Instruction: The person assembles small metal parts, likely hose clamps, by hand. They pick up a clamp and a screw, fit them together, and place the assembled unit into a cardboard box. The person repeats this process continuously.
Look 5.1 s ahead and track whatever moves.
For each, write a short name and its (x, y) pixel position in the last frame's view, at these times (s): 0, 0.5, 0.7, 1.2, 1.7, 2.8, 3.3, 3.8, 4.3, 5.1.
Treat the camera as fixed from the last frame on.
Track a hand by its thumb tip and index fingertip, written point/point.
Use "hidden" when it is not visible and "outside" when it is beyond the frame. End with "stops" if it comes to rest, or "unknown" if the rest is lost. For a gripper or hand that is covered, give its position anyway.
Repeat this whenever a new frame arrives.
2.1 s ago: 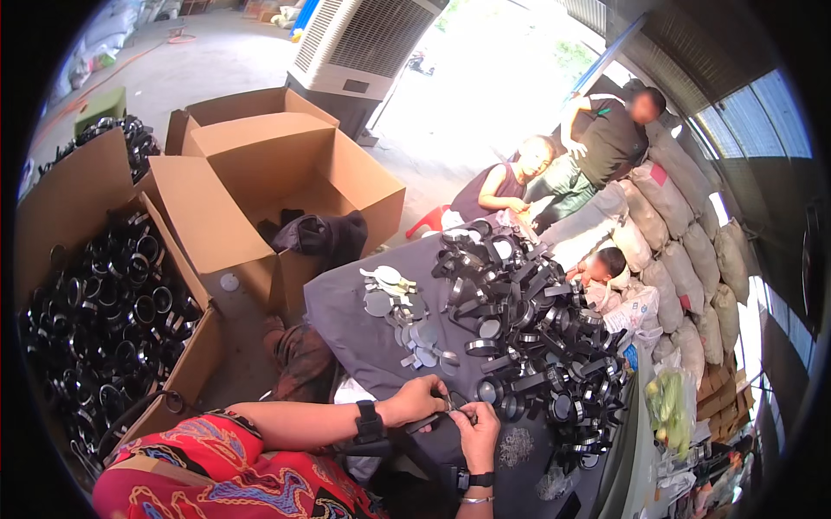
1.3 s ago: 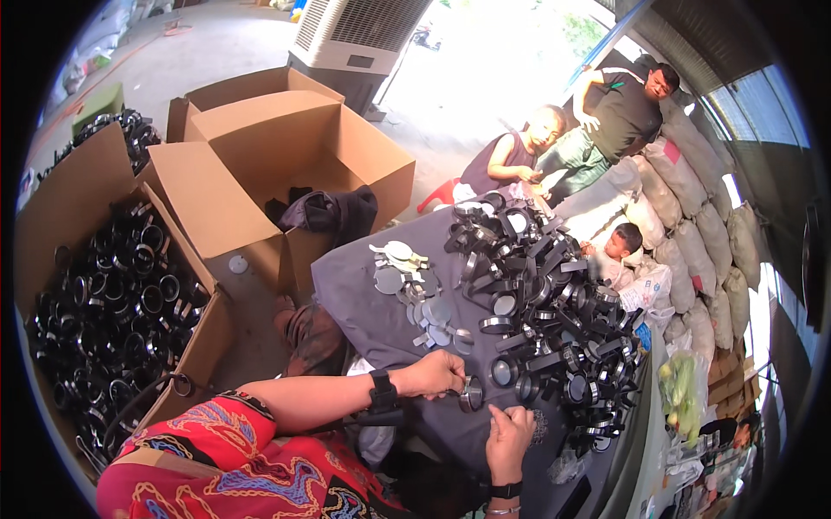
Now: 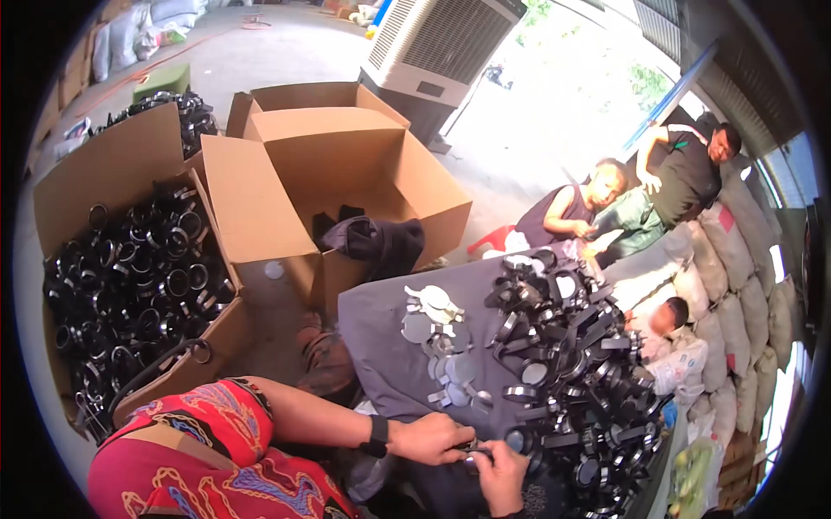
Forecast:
black ring clamp with handle and metal band: (470, 450) (471, 444) (537, 436) hidden hidden hidden hidden hidden hidden hidden
black ring clamp with handle and metal band: hidden hidden hidden hidden hidden hidden (379, 352) (435, 441) (478, 450) (454, 454)
left hand: (464, 458)/(461, 443) (458, 446)/(457, 430) (534, 431)/(521, 430) (557, 394)/(572, 362) (168, 309)/(171, 297) (157, 278)/(160, 274) (391, 319)/(407, 326) (459, 439)/(468, 441) (464, 465)/(482, 442) (451, 472)/(468, 460)
right hand: (471, 454)/(482, 448) (477, 457)/(485, 457) (475, 487)/(479, 492) (473, 488)/(478, 492) (473, 489)/(480, 490) (505, 486)/(506, 483) (474, 458)/(466, 450) (456, 472)/(465, 460) (449, 472)/(448, 480) (461, 374)/(473, 375)

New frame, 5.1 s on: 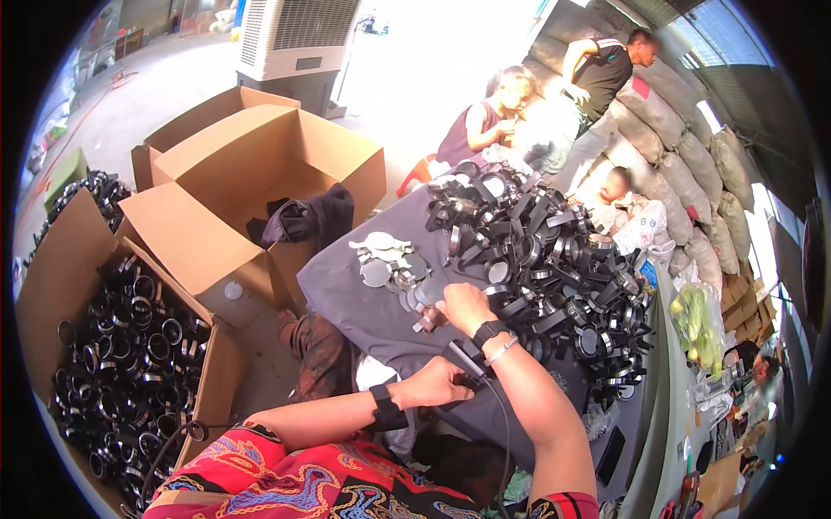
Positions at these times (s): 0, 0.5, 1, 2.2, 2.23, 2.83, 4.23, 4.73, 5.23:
black ring clamp with handle and metal band: (465, 378) (474, 361) (483, 353) stops
left hand: (469, 396)/(480, 379) (475, 389)/(485, 359) (481, 378)/(480, 325) (474, 360)/(481, 358) (475, 361)/(481, 358) (477, 360)/(483, 357) (481, 363)/(486, 360) (474, 365)/(480, 357) (472, 363)/(477, 358)
right hand: (440, 305)/(451, 302) (488, 293)/(491, 297) (500, 359)/(504, 359) (526, 393)/(530, 391) (531, 399)/(536, 397) (538, 416)/(545, 415) (494, 370)/(496, 367) (486, 367)/(486, 365) (545, 402)/(548, 400)

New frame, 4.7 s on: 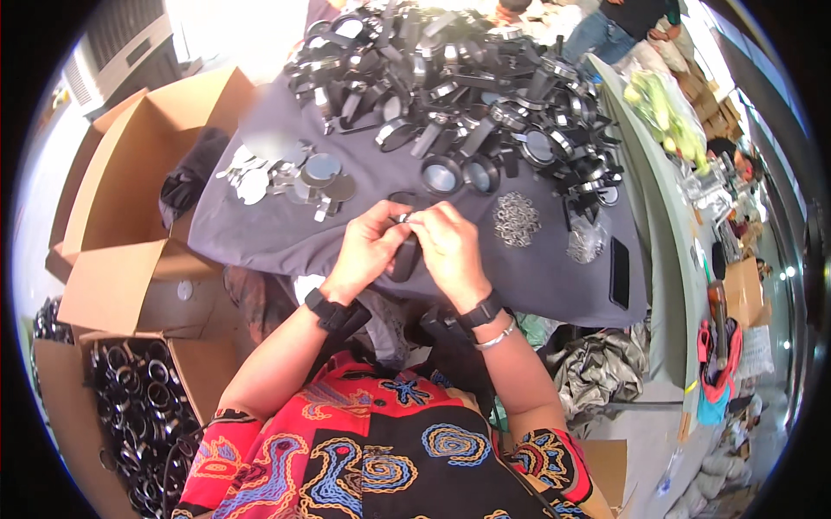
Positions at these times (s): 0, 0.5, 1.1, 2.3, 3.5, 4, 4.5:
black ring clamp with handle and metal band: (404, 218) (411, 215) (417, 216) (416, 215) hidden hidden (423, 233)
left hand: (407, 227)/(411, 215) (405, 225)/(408, 217) (410, 225)/(414, 216) (403, 222)/(410, 212) (421, 212)/(430, 218) (417, 220)/(412, 212) (405, 232)/(404, 231)
right hand: (418, 224)/(418, 222) (515, 236)/(517, 233) (578, 264)/(577, 265) (426, 220)/(425, 224) (436, 223)/(440, 216) (476, 229)/(463, 218) (441, 248)/(438, 232)

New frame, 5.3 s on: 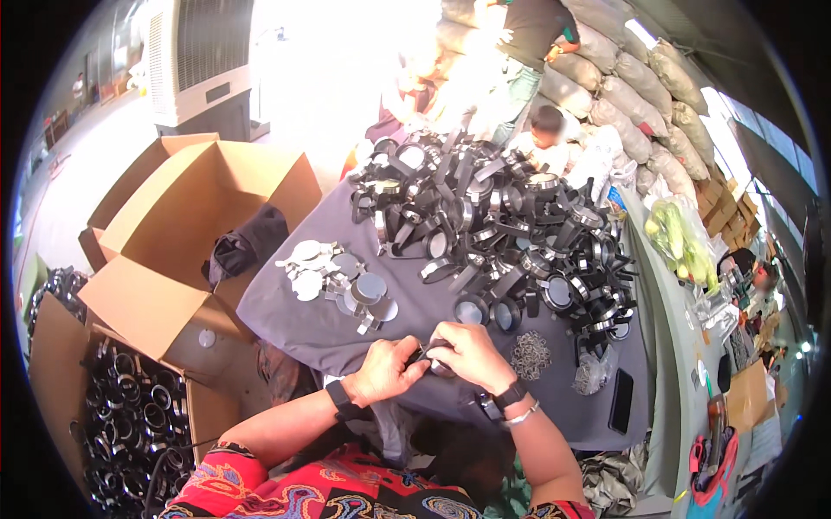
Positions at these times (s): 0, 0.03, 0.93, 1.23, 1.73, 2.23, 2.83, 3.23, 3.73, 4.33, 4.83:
small flat black tool: hidden hidden (505, 388) (490, 386) (492, 390) (490, 384) (487, 379) (485, 380) (482, 376) (485, 375) (486, 383)
left hand: (427, 365)/(413, 356) (427, 364)/(413, 355) (499, 365)/(493, 362) (427, 377)/(429, 373) (431, 380)/(430, 376) (432, 381)/(430, 377) (427, 362)/(429, 353) (398, 264)/(379, 146) unknown
right hand: (433, 351)/(440, 342) (434, 350)/(440, 343) (499, 380)/(505, 381) (486, 383)/(493, 385) (483, 386)/(491, 382) (484, 386)/(490, 374) stops

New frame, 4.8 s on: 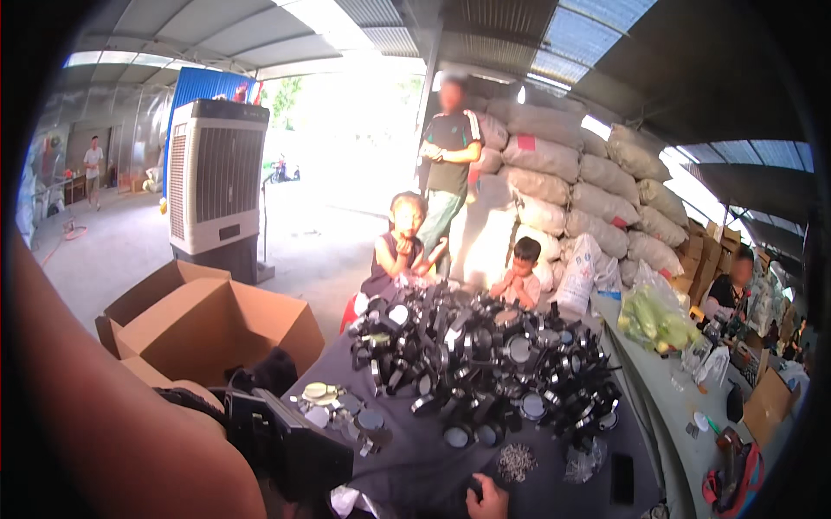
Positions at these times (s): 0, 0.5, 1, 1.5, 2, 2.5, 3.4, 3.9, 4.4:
small flat black tool: (475, 488) (471, 487) (468, 485) (492, 480) hidden hidden hidden hidden hidden
left hand: (302, 353)/(233, 186) (338, 324)/(315, 215) (291, 340)/(264, 249) (134, 464)/(134, 469) (148, 494)/(136, 482) (143, 466)/(121, 439) (166, 498)/(162, 496) (178, 502)/(177, 499) (209, 423)/(207, 407)
right hand: (471, 489)/(476, 475) (471, 491)/(476, 478) (470, 491)/(475, 476) (486, 482)/(489, 471) (484, 480)/(492, 468) (483, 483)/(490, 472) (474, 482)/(482, 473) (484, 479)/(486, 477) (414, 486)/(420, 471)

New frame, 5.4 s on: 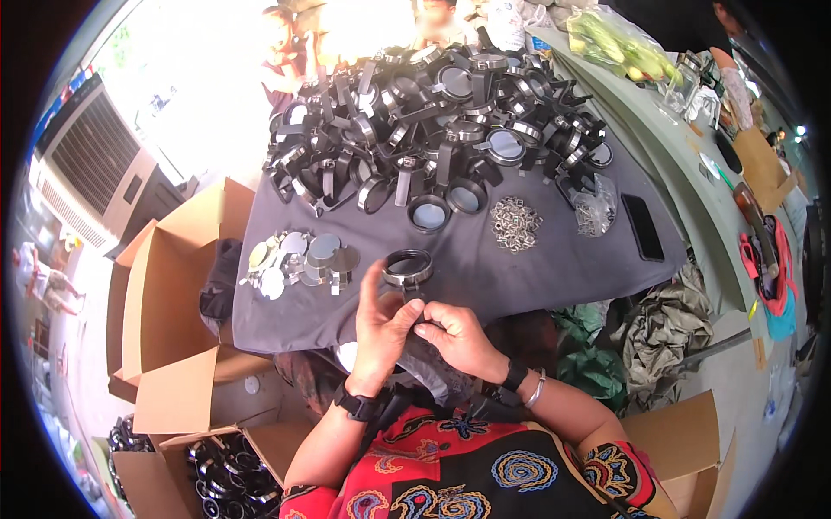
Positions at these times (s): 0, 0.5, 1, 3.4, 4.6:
left hand: (415, 297)/(393, 266) (424, 283)/(405, 250) (435, 290)/(420, 260) (429, 286)/(418, 256) (404, 275)/(405, 264)
right hand: (417, 328)/(427, 324) (492, 260)/(488, 253) (374, 255)/(374, 247) (427, 274)/(424, 269) (583, 234)/(583, 233)

